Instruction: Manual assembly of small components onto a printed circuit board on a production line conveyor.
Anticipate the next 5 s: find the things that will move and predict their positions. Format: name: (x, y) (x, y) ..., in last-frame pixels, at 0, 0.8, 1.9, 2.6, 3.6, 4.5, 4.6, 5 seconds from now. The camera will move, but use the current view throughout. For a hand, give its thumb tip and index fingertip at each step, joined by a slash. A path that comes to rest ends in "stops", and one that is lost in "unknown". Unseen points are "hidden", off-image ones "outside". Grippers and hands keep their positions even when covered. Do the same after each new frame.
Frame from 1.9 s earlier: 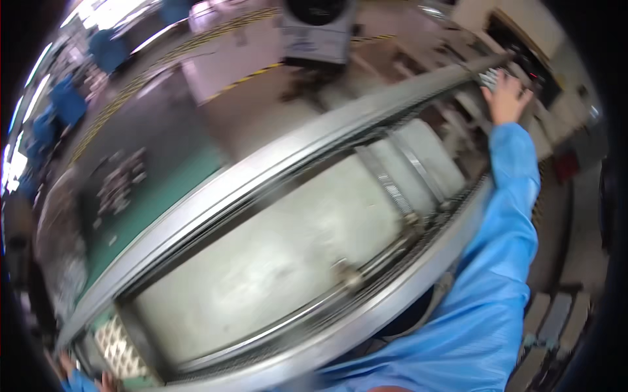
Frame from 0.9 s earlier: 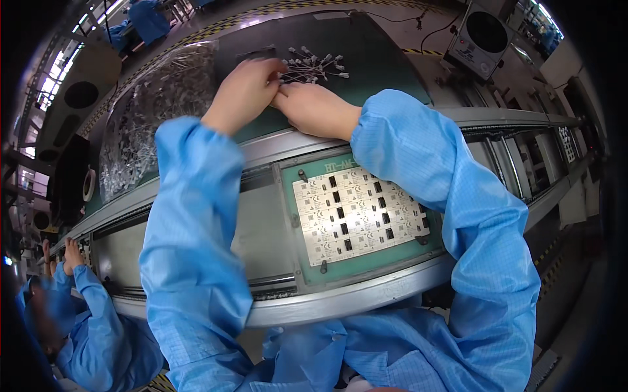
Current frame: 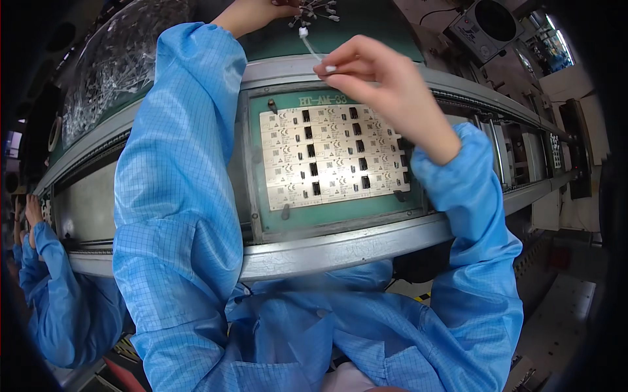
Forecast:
short wire with white connectors: (313, 51) (312, 87) (318, 89) stops
short wire with white connectors: hidden (238, 62) (254, 115) (198, 119) (275, 77) (276, 94) stops
short wire with white connectors: hidden hidden hidden hidden (400, 55) (388, 69) (387, 70) (383, 74)
left hand: (294, 11)/(291, 8) (265, 45)/(270, 46) (221, 124)/(235, 123) (196, 148)/(203, 124) (269, 110)/(275, 102) (260, 121)/(260, 113) (264, 125)/(262, 116) (277, 55)/(275, 45)
right hand: (331, 77)/(327, 67) (335, 118)/(334, 116) (298, 4)/outside outside (428, 61)/(431, 55) (438, 87)/(442, 87) (439, 83)/(441, 83) (397, 100)/(393, 90)

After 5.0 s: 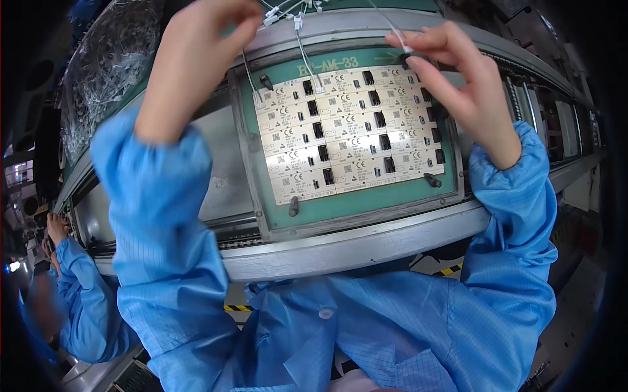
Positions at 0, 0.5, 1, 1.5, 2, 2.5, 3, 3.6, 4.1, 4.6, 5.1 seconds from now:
short wire with white connectors: (389, 23) (390, 24) (365, 46) (363, 43) (374, 40) stops
short wire with white connectors: hidden hidden hidden (212, 60) (250, 76) (252, 86) (252, 80) (249, 89) (263, 90) stops
short wire with white connectors: hidden hidden hidden hidden hidden hidden hidden (375, 27) (316, 71) (334, 65) (335, 66)
left hand: (254, 24)/(252, 13) outside outside (210, 82)/(213, 67) (259, 109)/(256, 100) (253, 114)/(250, 107) (263, 111)/(263, 110) (259, 135)/(259, 124) (265, 19)/(265, 14) outside (237, 104)/(234, 96)
right hand: (416, 57)/(410, 45) (412, 63)/(410, 55) (392, 79)/(392, 72) (410, 90)/(395, 82) outside outside outside (401, 39)/(399, 27) (341, 98)/(335, 66) (347, 97)/(346, 91) (365, 102)/(354, 94)

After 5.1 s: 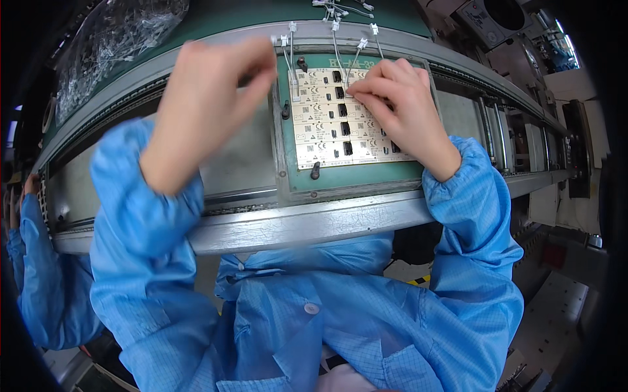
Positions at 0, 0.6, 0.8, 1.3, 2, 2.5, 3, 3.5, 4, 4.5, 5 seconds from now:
short wire with white connectors: (353, 63) (370, 68) stops
short wire with white connectors: (274, 51) (295, 78) (296, 79) (301, 81) stops
short wire with white connectors: hidden hidden hidden hidden (419, 61) (396, 51) (384, 64) (395, 69) stops
short wire with white connectors: hidden hidden hidden hidden hidden hidden hidden (297, 93) (309, 97) (300, 101) (316, 96)
left hand: (269, 75)/(269, 68) (291, 118)/(290, 115) (290, 116)/(290, 113) (286, 126)/(291, 117) (317, 10)/(317, 8) (316, 1)/outside outside (283, 148)/(293, 141) (296, 137)/(299, 135) (302, 149)/(307, 142) (347, 9)/(358, 5)
right hand: (364, 98)/(356, 92) (340, 7)/(346, 10) (346, 16)/(351, 20) outside (430, 65)/(425, 57) (403, 83)/(404, 78) (399, 94)/(398, 90) (415, 108)/(406, 100) (342, 14)/(347, 18) outside (397, 56)/(395, 46)

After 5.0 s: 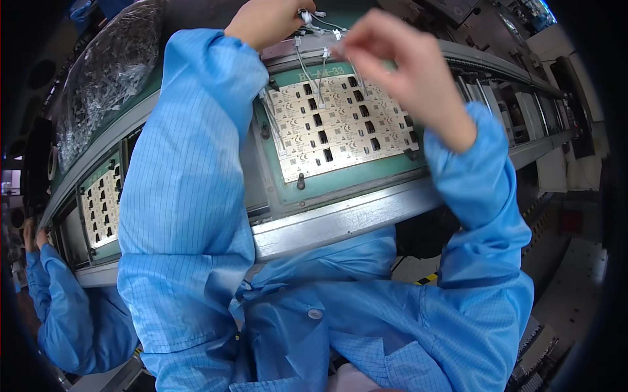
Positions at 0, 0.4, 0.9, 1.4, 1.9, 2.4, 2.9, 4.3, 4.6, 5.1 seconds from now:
short wire with white connectors: (337, 47) (297, 101) (323, 85) (319, 86) (328, 82) stops
short wire with white connectors: hidden hidden hidden (230, 99) (276, 121) (277, 130) (279, 130) (271, 119) stops
short wire with white connectors: hidden hidden hidden hidden hidden hidden hidden (321, 104) (324, 87) (334, 100)
short wire with white connectors: hidden hidden hidden hidden hidden hidden hidden hidden (319, 85) (340, 114)
left hand: (298, 21)/(309, 14) (307, 6)/(311, 4) outside (228, 141)/(236, 130) (274, 159)/(277, 156) (277, 170)/(280, 165) (274, 176)/(282, 164) outside (323, 123)/(324, 115) (336, 154)/(337, 154)
right hand: (346, 57)/(342, 47) (318, 126)/(319, 120) (351, 107)/(349, 102) (348, 119)/(339, 116) (358, 38)/(364, 35) (377, 5)/(382, 8) outside (354, 133)/(350, 129) (373, 140)/(355, 134) (324, 25)/(328, 22)

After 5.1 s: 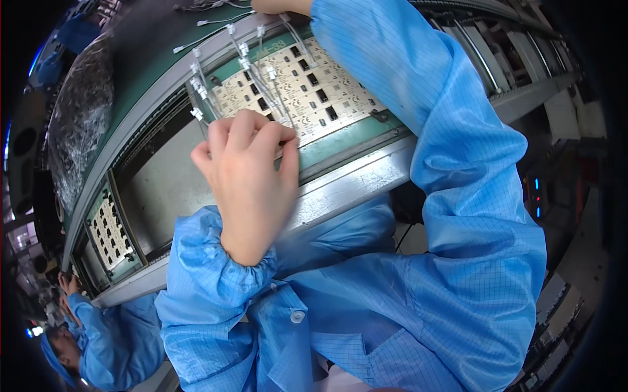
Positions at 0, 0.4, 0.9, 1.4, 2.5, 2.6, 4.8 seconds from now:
left hand: (287, 143)/(286, 144) (282, 144)/(281, 142) (282, 142)/(280, 140) (290, 142)/(288, 136) (284, 143)/(290, 135) (286, 143)/(290, 134) (284, 132)/(285, 129)
right hand: (260, 8)/(266, 2) outside (326, 12)/(328, 9) (328, 59)/(326, 53) (344, 73)/(333, 69) (347, 75)/(334, 71) outside

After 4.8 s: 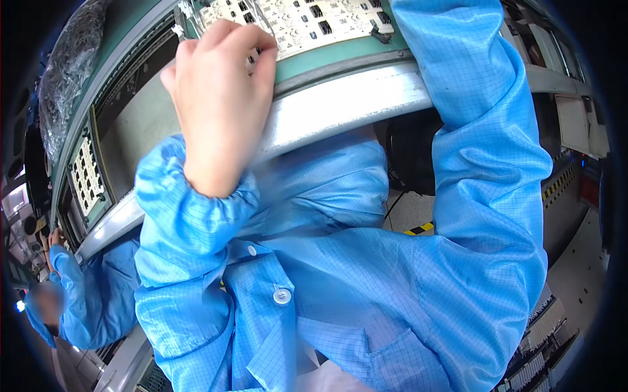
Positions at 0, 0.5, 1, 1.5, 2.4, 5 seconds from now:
short wire with white connectors: (260, 18) (262, 18) (276, 12) (276, 12) (276, 12) hidden
left hand: (268, 55)/(269, 52) (280, 86)/(280, 68) outside outside unknown
right hand: outside outside outside (362, 13)/(351, 5) (383, 23)/(372, 19) outside

